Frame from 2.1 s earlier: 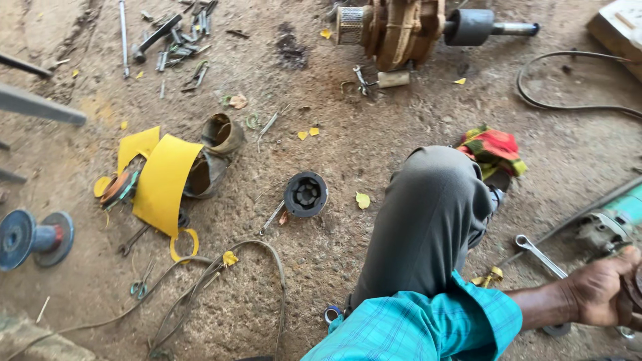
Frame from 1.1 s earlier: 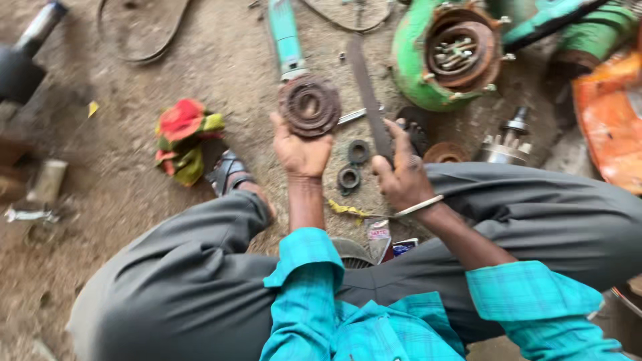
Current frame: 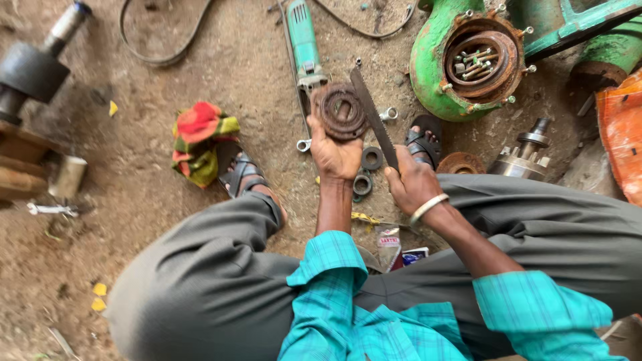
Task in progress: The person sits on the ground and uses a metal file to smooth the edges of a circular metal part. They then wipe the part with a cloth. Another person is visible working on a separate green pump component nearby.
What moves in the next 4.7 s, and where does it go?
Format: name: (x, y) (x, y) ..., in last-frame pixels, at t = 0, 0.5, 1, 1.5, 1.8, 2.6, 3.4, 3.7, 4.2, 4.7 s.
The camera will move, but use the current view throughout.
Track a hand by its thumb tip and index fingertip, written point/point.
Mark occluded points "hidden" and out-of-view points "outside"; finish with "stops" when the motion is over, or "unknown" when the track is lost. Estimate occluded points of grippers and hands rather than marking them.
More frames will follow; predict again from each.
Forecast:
rusty circular metal part: (342, 110) (348, 109) (327, 109) (315, 110) (334, 110) (322, 111) (309, 116) (313, 105) (315, 101) (321, 103)
flat metal file: (375, 120) (380, 114) (373, 133) (363, 151) (362, 134) (349, 132) (339, 138) (341, 140) (359, 108) (363, 107)
left hand: (306, 118)/(318, 93) (308, 117)/(327, 91) (282, 122)/(319, 89) (267, 116)/(295, 82) (292, 109)/(317, 83) (290, 118)/(311, 90) (282, 115)/(292, 87) (281, 102)/(302, 76) (272, 88)/(290, 66) (286, 82)/(294, 70)
right hand: (395, 159)/(404, 138) (399, 162)/(410, 141) (394, 177)/(389, 143) (396, 192)/(384, 165) (393, 184)/(384, 156) (379, 185)/(374, 155) (369, 189)/(364, 161) (379, 183)/(372, 158) (389, 142)/(384, 124) (394, 139)/(389, 121)

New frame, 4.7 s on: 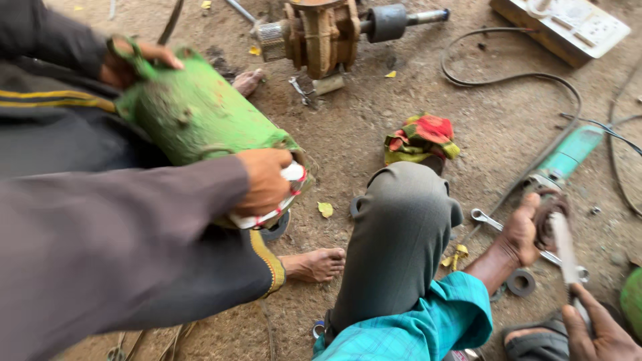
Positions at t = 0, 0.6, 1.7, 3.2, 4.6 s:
rusty circular metal part: (551, 220) (564, 225) (539, 234) (542, 237) (548, 235)
flat metal file: (567, 257) (574, 271) (566, 267) (578, 272) (578, 277)
left hand: (540, 180)/(558, 179) (542, 190)/(587, 204) (517, 207)/(542, 198) (519, 209)/(552, 216) (525, 214)/(553, 205)
right hand: (569, 309)/(580, 291) (578, 325)/(593, 301) (547, 324)/(564, 301) (548, 322)/(571, 306) (559, 335)/(583, 319)

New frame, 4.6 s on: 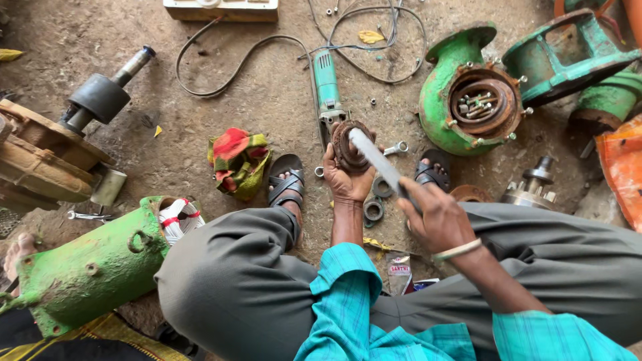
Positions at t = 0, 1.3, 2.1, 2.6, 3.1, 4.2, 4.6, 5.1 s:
rusty circular metal part: (351, 146) (355, 146) (372, 156) (373, 156) (374, 156) (363, 152) (356, 143) (355, 142)
flat metal file: (379, 162) (405, 142) (429, 152) (399, 134) (389, 134) (397, 137) (380, 160) (373, 171)
left hand: (327, 147)/(336, 124) (321, 141)/(347, 120) (326, 143)/(368, 141) (27, 259)/(98, 263) (253, 166)/(292, 171) (329, 134)/(366, 130) (328, 135)/(351, 117) (314, 137)/(344, 116)
right hand: (403, 209)/(404, 184) (410, 196)/(419, 162) (417, 172)/(425, 160) (417, 177)/(416, 166) (405, 172)/(413, 165) (402, 185)/(413, 173) (402, 195)/(409, 189) (397, 206)/(404, 195)

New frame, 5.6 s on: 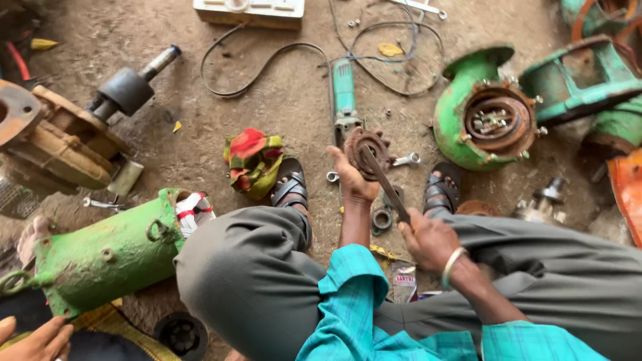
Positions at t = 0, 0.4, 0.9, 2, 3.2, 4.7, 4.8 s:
rusty circular metal part: (367, 154) (358, 168) (354, 163) (358, 204) (353, 195) (364, 201) (364, 200)
flat metal file: (386, 185) (416, 180) (397, 195) (391, 216) (386, 223) (394, 224) (394, 224)
left hand: (326, 146)/(358, 125) (329, 158)/(347, 145) (322, 161)/(344, 143) (172, 223)/(210, 221) (302, 177)/(309, 170) (363, 208)/(354, 183) (362, 207)/(354, 184)
right hand: (405, 216)/(412, 205) (425, 223)/(427, 196) (412, 239)/(414, 206) (401, 235)/(402, 218) (396, 245)/(402, 232) (403, 254)/(405, 236) (403, 256)/(405, 238)

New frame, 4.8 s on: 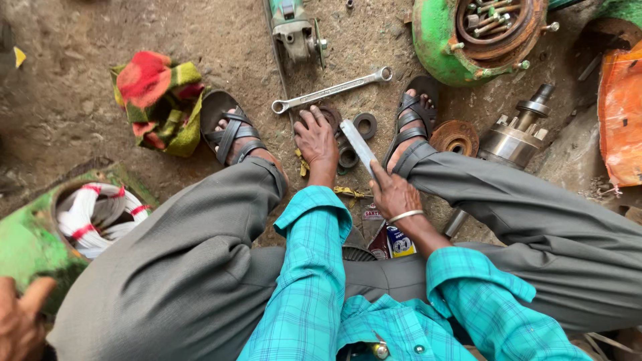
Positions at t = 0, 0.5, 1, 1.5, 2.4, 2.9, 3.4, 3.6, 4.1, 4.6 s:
flat metal file: (360, 147) (357, 131) (364, 137) (365, 139) (357, 149) (360, 142) (358, 125) (359, 139) (360, 136) (360, 124)
left hand: (323, 129)/(310, 100) (322, 128)/(309, 97) (321, 132)/(310, 99) (323, 125)/(313, 85) (326, 126)/(303, 90) (323, 113)/(303, 82) (325, 121)/(306, 87) (320, 109)/(304, 81) (325, 116)/(305, 85) (318, 111)/(304, 86)
right hand: (372, 183)/(373, 161) (370, 175)/(372, 153) (375, 175)/(376, 150) (374, 170)/(377, 150) (366, 184)/(370, 164) (368, 175)/(372, 156) (368, 167)/(370, 147) (369, 171)/(371, 151) (366, 161)/(368, 141) (365, 159)/(367, 137)

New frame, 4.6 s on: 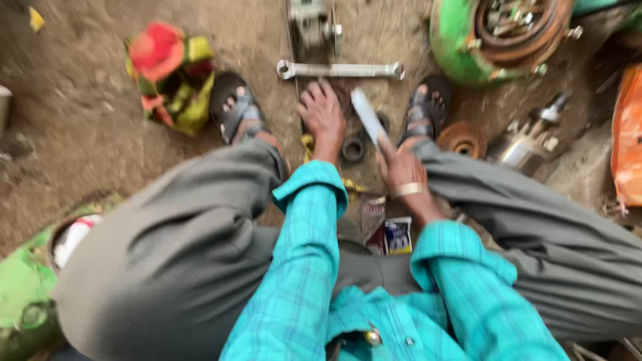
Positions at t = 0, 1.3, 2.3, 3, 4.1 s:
rusty circular metal part: (332, 100) (333, 92) (335, 103) (420, 46) (417, 44)
flat metal file: (369, 118) (373, 121) hidden (481, 69) (456, 45)
left hand: (329, 102)/(317, 75) (335, 90)/(331, 70) (342, 106)/(326, 80) (404, 23)/(409, 29) (410, 25)/(408, 5)
right hand: (371, 154)/(375, 132) (380, 157)/(384, 137) outside (468, 124)/(474, 106) (449, 104)/(461, 89)

